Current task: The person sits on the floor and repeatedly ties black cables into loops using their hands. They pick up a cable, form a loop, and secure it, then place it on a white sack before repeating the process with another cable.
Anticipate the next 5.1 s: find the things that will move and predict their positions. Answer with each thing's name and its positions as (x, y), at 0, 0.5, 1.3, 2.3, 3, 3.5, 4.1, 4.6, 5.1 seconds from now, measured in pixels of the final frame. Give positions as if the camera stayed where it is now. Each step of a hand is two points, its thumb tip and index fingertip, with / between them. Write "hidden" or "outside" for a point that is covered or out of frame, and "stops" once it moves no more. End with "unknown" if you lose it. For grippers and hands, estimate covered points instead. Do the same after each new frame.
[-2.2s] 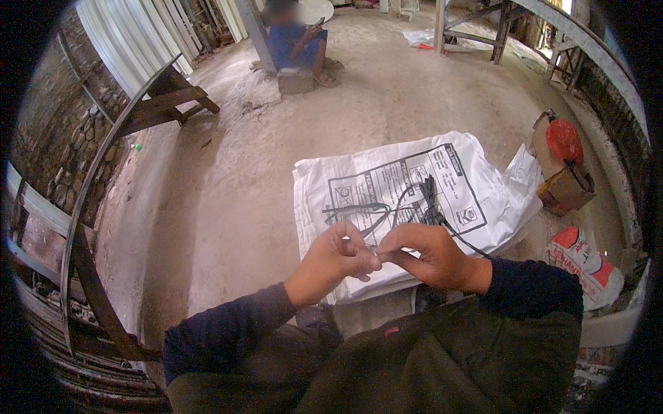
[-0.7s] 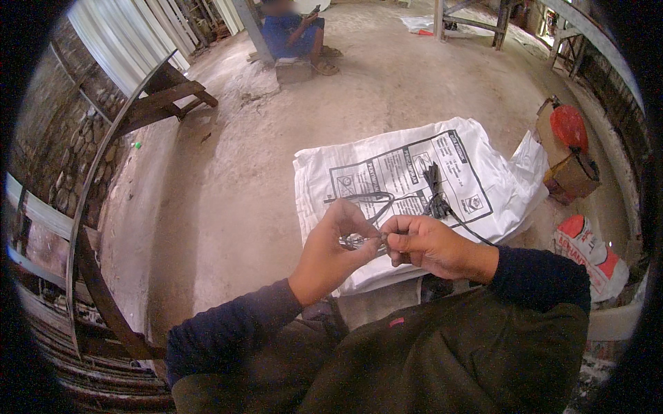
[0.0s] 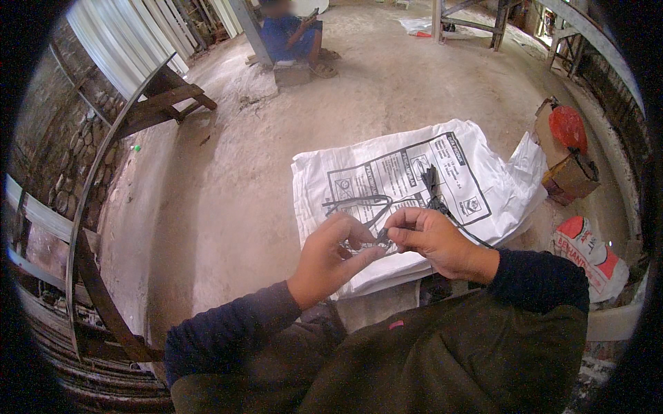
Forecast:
thin black cable: (382, 237) (379, 238) (372, 226) (387, 229) (403, 220) (428, 206) (414, 204) (379, 267) (415, 249)
left hand: (376, 251)/(365, 242) (372, 247)/(368, 231) (337, 199)/(336, 204) (384, 254)/(378, 221) (375, 260)/(377, 239) (357, 227)/(354, 233) (369, 263)/(357, 259) (340, 220)/(337, 220) (394, 308)/(391, 300)
right hand: (390, 234)/(386, 231) (386, 239)/(382, 236) (384, 237)/(384, 234) (391, 221)/(389, 220) (391, 223)/(385, 220) (431, 209)/(416, 201) (425, 199)/(417, 190) (415, 295)/(417, 290) (414, 221)/(420, 217)

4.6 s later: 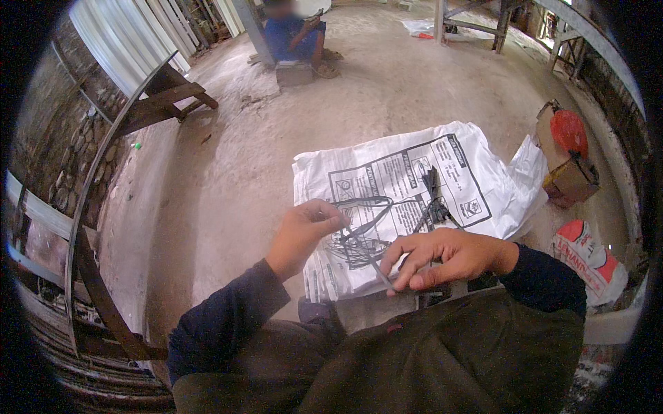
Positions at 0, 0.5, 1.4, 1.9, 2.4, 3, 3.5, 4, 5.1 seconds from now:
thin black cable: (379, 269) (416, 251) (384, 259) (401, 241) (402, 203) (404, 239) (399, 201) (386, 254) (384, 239)
left hand: (340, 221)/(337, 221) (394, 310)/(391, 302) (345, 221)/(343, 220) (387, 299)/(390, 294) (336, 216)/(332, 217) (362, 243)/(361, 239) (345, 228)/(347, 226) (344, 223)/(341, 220) (338, 215)/(333, 217)
right hand: (415, 298)/(417, 292) (415, 223)/(421, 219) (420, 281)/(402, 280) (404, 232)/(412, 227) (420, 211)/(421, 209) (413, 253)/(422, 237) (421, 200)/(416, 197) (414, 281)/(401, 272) (410, 246)/(402, 247)

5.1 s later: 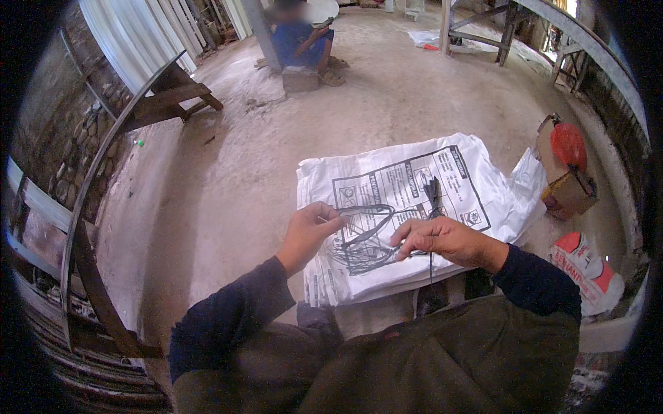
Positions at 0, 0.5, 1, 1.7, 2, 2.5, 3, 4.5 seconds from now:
thin black cable: (387, 245) (400, 247) (408, 211) (395, 264) (401, 247) (406, 210) (375, 244) (430, 232)
left hand: (342, 221)/(337, 223) (377, 277)/(376, 276) (356, 239)/(352, 240) (355, 238)/(354, 238) (380, 274)/(381, 272) (369, 247)/(369, 248) (344, 225)/(343, 226) (362, 217)/(356, 221)
right hand: (413, 252)/(405, 253) (412, 248)/(414, 242) (429, 215)/(421, 207) (412, 285)/(410, 280) (410, 236)/(409, 232) (425, 206)/(414, 201) (403, 251)/(395, 256) (451, 234)/(447, 232)

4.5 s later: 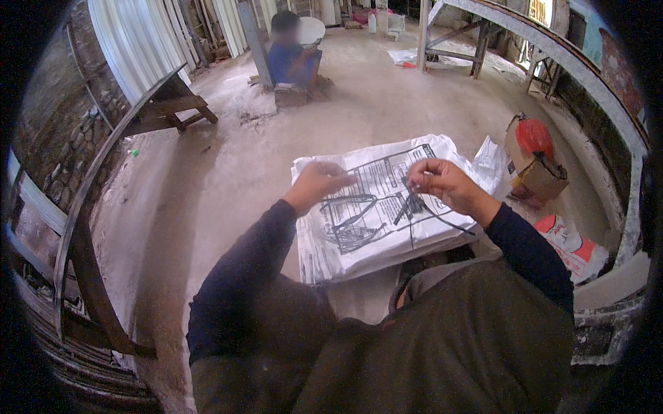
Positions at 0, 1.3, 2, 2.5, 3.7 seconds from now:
thin black cable: (402, 184) (395, 184) (372, 187) (364, 187) (364, 217)
left hand: (351, 179)/(346, 185) (359, 176)/(352, 180) (353, 190)/(351, 197) (335, 197)/(333, 201) (324, 227)/(325, 229)
right hand: (416, 179)/(414, 181) (401, 187)/(391, 190) (379, 190)/(381, 188) (371, 181)/(375, 182) (372, 205)/(374, 204)

